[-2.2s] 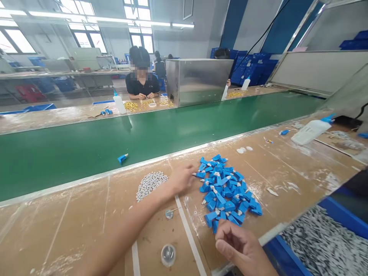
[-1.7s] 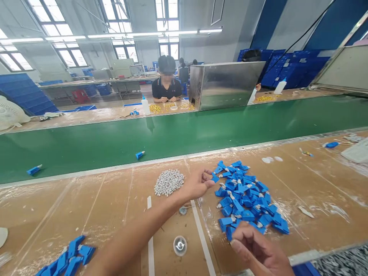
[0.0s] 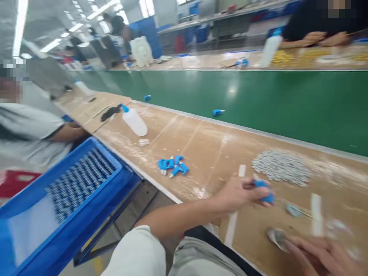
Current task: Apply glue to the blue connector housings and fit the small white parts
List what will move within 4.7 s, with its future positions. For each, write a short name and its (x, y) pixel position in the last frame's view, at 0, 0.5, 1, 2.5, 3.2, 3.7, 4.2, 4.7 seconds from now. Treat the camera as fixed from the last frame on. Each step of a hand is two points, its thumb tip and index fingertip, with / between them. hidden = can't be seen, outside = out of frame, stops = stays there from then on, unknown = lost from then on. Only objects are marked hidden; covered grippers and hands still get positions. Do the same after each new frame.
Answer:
blue connector housing with white tip: (263, 192) (260, 202) (271, 223) (237, 203) (240, 209) (235, 200) (254, 214) (260, 222)
thin wooden glue stick: (300, 218) (308, 222) (318, 227) (291, 190) hidden hidden hidden hidden
small white plastic part: hidden hidden hidden hidden hidden (319, 189) (351, 224) (318, 224)
left hand: (269, 192)/(268, 187) (274, 203)/(270, 200) (293, 217)/(295, 228) (249, 192)/(250, 193) (243, 190)/(244, 193) (247, 190)/(249, 191) (296, 211)/(299, 214) (304, 218)/(304, 218)

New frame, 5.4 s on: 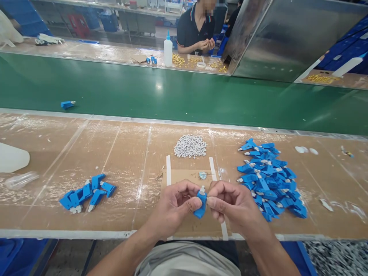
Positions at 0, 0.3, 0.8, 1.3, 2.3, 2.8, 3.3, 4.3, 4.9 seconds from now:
blue connector housing with white tip: (201, 203) (205, 202) (176, 135) (146, 109) stops
blue connector housing with white tip: hidden hidden hidden (247, 139) (213, 169) (190, 189) (183, 195) (187, 201) (196, 214)
thin wooden glue stick: hidden hidden hidden hidden hidden (211, 195) (217, 182) (212, 200) (209, 204)
left hand: (205, 199)/(205, 199) (213, 198)/(210, 199) (192, 127)/(189, 128) (241, 136)/(239, 133) (215, 168)/(220, 160) (191, 194)/(193, 181) (190, 203)/(185, 187) (187, 195)/(194, 194) (196, 206)/(204, 216)
right hand: (206, 199)/(210, 203) (213, 199)/(220, 201) (244, 178)/(239, 190) unknown

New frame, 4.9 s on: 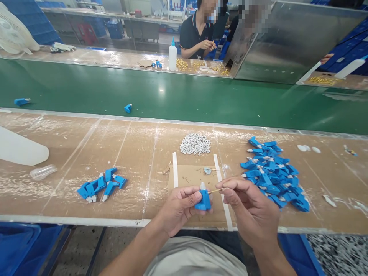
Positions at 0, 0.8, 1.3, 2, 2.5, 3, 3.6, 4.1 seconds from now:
blue connector housing with white tip: (203, 199) (201, 200) (190, 192) (184, 190) (185, 190) (182, 185) (202, 182) (205, 187)
small white plastic part: hidden hidden hidden hidden hidden hidden (226, 184) (215, 184)
left hand: (203, 193)/(210, 202) (200, 193)/(209, 196) (188, 187)/(195, 184) (181, 185)/(185, 182) (180, 186)/(183, 181) (177, 184)/(182, 182) (207, 183)/(213, 176) (207, 189)/(215, 181)
right hand: (225, 190)/(223, 189) (222, 192)/(219, 192) (219, 190)/(217, 186) (208, 152)/(204, 155) (196, 154)/(196, 157) (200, 151)/(198, 156) (226, 184)/(222, 186) (218, 186)/(215, 190)

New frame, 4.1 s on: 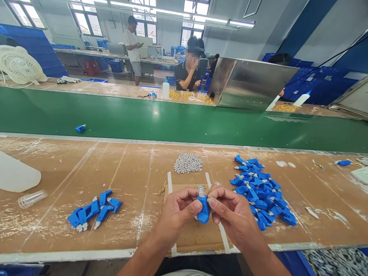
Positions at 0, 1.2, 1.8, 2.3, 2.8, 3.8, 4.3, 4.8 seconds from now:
blue connector housing with white tip: (202, 209) (215, 175) (112, 129) stops
blue connector housing with white tip: hidden hidden hidden (229, 151) (188, 188) (201, 210) (202, 213) (188, 204)
left hand: (202, 204)/(208, 197) (211, 172)/(210, 172) (228, 148)/(231, 143) (231, 155)/(230, 153) (192, 178)/(196, 179) (201, 202)/(208, 212) (201, 204)/(207, 215) (189, 197)/(194, 203)
right hand: (210, 200)/(209, 205) (224, 183)/(221, 191) unknown

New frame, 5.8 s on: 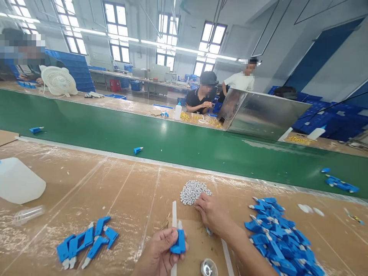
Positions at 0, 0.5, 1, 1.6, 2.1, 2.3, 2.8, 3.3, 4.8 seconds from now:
blue connector housing with white tip: (179, 241) (186, 254) (198, 257) outside outside outside (187, 181) (175, 150) (159, 168)
small white plastic part: hidden hidden (204, 229) (216, 252) hidden hidden hidden hidden hidden
left hand: (179, 231)/(185, 238) (183, 235)/(188, 240) (189, 236)/(194, 238) (213, 256)/(216, 258) (215, 259)/(218, 260) (218, 260)/(221, 263) (190, 179)/(188, 184) (188, 151)/(184, 150) (208, 228)/(202, 220)
right hand: (200, 206)/(198, 212) (190, 212)/(190, 203) (201, 222)/(200, 225) (220, 252)/(217, 257) (216, 256)/(216, 259) (221, 261)/(222, 255) (250, 269)/(247, 275) outside (235, 261)/(229, 252)

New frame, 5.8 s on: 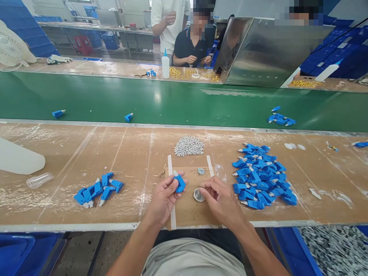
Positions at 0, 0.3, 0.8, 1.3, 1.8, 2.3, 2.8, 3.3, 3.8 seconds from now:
blue connector housing with white tip: (179, 183) (178, 184) (192, 193) (196, 198) (196, 199) (177, 188) (171, 188) (174, 190) (185, 184)
thin wooden glue stick: (201, 189) (200, 189) (211, 186) (206, 188) (204, 190) (204, 185) hidden hidden hidden
left hand: (180, 180)/(183, 173) (179, 180)/(182, 175) (190, 187)/(195, 189) (195, 192)/(200, 196) (195, 192)/(200, 197) (177, 184)/(179, 184) (169, 183)/(172, 185) (170, 183)/(172, 183) (182, 178)/(187, 178)
right hand: (201, 189)/(200, 189) (203, 189)/(199, 191) (221, 180)/(218, 182) (216, 188)/(213, 186) (213, 193)/(209, 193) (210, 187)/(206, 189) (187, 156)/(185, 161) (182, 159)/(183, 160) (207, 174)/(206, 174)

